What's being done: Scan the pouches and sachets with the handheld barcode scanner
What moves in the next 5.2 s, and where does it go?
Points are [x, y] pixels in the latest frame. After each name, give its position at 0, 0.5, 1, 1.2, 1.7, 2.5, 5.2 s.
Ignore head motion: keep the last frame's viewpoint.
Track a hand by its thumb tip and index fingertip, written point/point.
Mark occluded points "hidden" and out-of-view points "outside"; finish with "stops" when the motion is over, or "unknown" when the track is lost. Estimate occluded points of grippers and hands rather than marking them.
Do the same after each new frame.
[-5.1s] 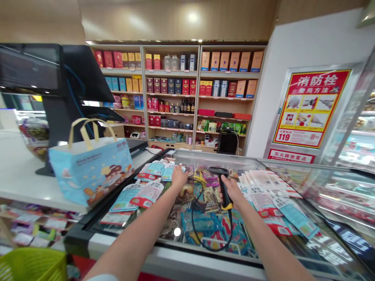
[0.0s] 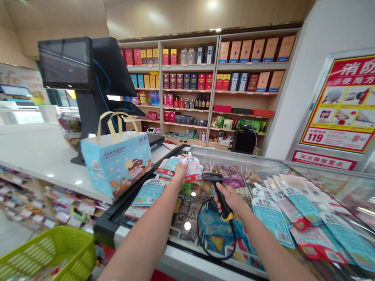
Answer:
black and yellow barcode scanner: [220, 194] [219, 197] [223, 192] [253, 194] [320, 207] [251, 186] [219, 195]
red and white spout pouch: [192, 169] [191, 169] [218, 176] [232, 180] [297, 185] [298, 201] [298, 201]
blue and white spout pouch: [149, 193] [149, 193] [149, 193] [149, 193] [149, 193] [149, 193] [195, 167]
right hand: [215, 183]/[216, 191] [214, 185]/[214, 192] [220, 179]/[219, 189] [249, 179]/[248, 192] [313, 190]/[312, 203] [247, 175]/[246, 184] [215, 184]/[216, 191]

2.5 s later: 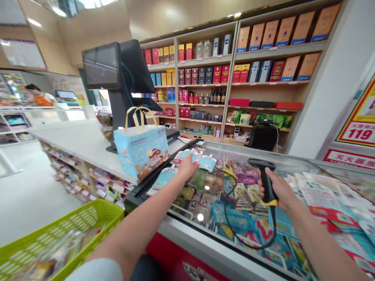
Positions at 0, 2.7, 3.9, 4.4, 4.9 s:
black and yellow barcode scanner: [265, 180] [231, 186] [369, 219] [336, 211] [261, 181]
blue and white spout pouch: [165, 178] [208, 158] [328, 189] outside outside
left hand: [200, 166]/[195, 158] [204, 157]/[204, 156] [321, 190]/[314, 179] [289, 179]/[284, 171] [211, 160]/[206, 157]
right hand: [262, 169]/[260, 178] [226, 175]/[228, 182] [367, 200]/[353, 207] [331, 193]/[325, 204] [258, 168]/[258, 180]

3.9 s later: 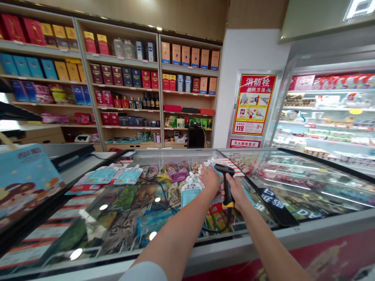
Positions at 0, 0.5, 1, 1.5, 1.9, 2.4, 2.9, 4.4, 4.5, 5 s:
black and yellow barcode scanner: [226, 183] [215, 185] [174, 182] [156, 190] [152, 193] [151, 196] [150, 193] [206, 181] [197, 182] [153, 183]
blue and white spout pouch: [213, 172] [245, 210] stops
blue and white spout pouch: [129, 176] [129, 176] [130, 177] [131, 174] [132, 171] [131, 171] [132, 171] [228, 179] stops
left hand: [214, 173]/[212, 167] [198, 172]/[196, 166] [136, 175]/[130, 173] unknown
right hand: [224, 173]/[222, 179] [212, 175]/[212, 183] [172, 171]/[173, 181] [153, 178]/[153, 188] [148, 184]/[150, 192] [145, 186]/[149, 195] [145, 185]/[149, 193] [203, 170]/[201, 177] [195, 171]/[194, 178] [153, 172]/[152, 184]

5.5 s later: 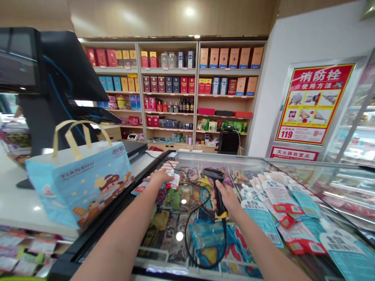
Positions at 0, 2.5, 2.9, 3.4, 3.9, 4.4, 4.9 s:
black and yellow barcode scanner: [217, 191] [219, 203] [261, 196] [318, 206] [284, 204] [221, 193] [216, 201]
blue and white spout pouch: [157, 178] [195, 179] [241, 184] [272, 193] [306, 203] stops
red and white spout pouch: [173, 180] [173, 180] [173, 180] [173, 180] [173, 180] [173, 180] [174, 191]
left hand: [174, 179]/[165, 170] [190, 175]/[191, 175] [232, 175]/[231, 174] unknown
right hand: [215, 180]/[215, 190] [213, 190]/[214, 199] [257, 183]/[254, 190] [313, 189]/[307, 198] [280, 189]/[277, 198] [217, 180]/[218, 194] [211, 189]/[212, 202]

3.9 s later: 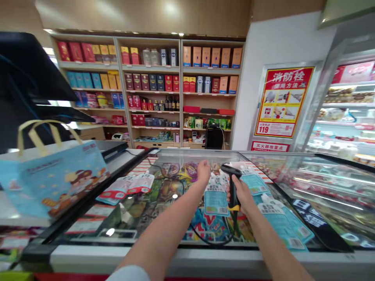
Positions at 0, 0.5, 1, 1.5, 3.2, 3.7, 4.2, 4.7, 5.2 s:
black and yellow barcode scanner: [233, 185] [185, 181] [181, 188] [177, 193] [239, 180] [256, 185] [218, 183] [184, 183] [179, 190]
red and white spout pouch: [141, 183] [141, 183] [144, 183] hidden hidden [241, 175] [233, 185] stops
red and white spout pouch: [117, 189] [117, 189] [117, 189] [117, 189] [117, 189] [117, 189] [117, 189] [123, 189] [134, 180]
right hand: [230, 174]/[229, 182] [183, 170]/[182, 182] [178, 178]/[178, 190] [173, 184]/[174, 192] [235, 169]/[235, 179] [252, 173]/[252, 183] [215, 173]/[216, 181] [182, 173]/[182, 183] [175, 180]/[176, 189]

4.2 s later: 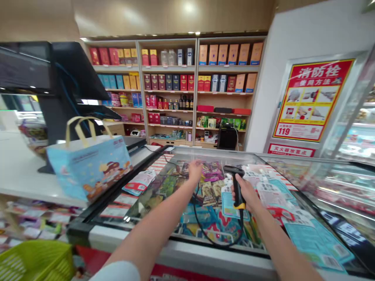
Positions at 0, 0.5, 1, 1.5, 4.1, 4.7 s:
black and yellow barcode scanner: [237, 184] [202, 181] [196, 187] [194, 190] [229, 186] [193, 181]
red and white spout pouch: [139, 182] [144, 181] [154, 174] [172, 168] [269, 192] [269, 192]
right hand: [234, 174]/[234, 182] [200, 171]/[199, 180] [193, 177]/[194, 186] [190, 182]/[192, 188] [227, 174]/[227, 183] [191, 172]/[191, 180]

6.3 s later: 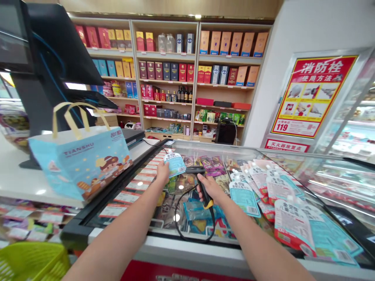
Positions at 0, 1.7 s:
black and yellow barcode scanner: [202, 184] [287, 230]
blue and white spout pouch: [175, 163] [327, 226]
left hand: [169, 162]/[171, 161] [329, 249]/[327, 234]
right hand: [196, 174]/[198, 181] [296, 217]/[271, 218]

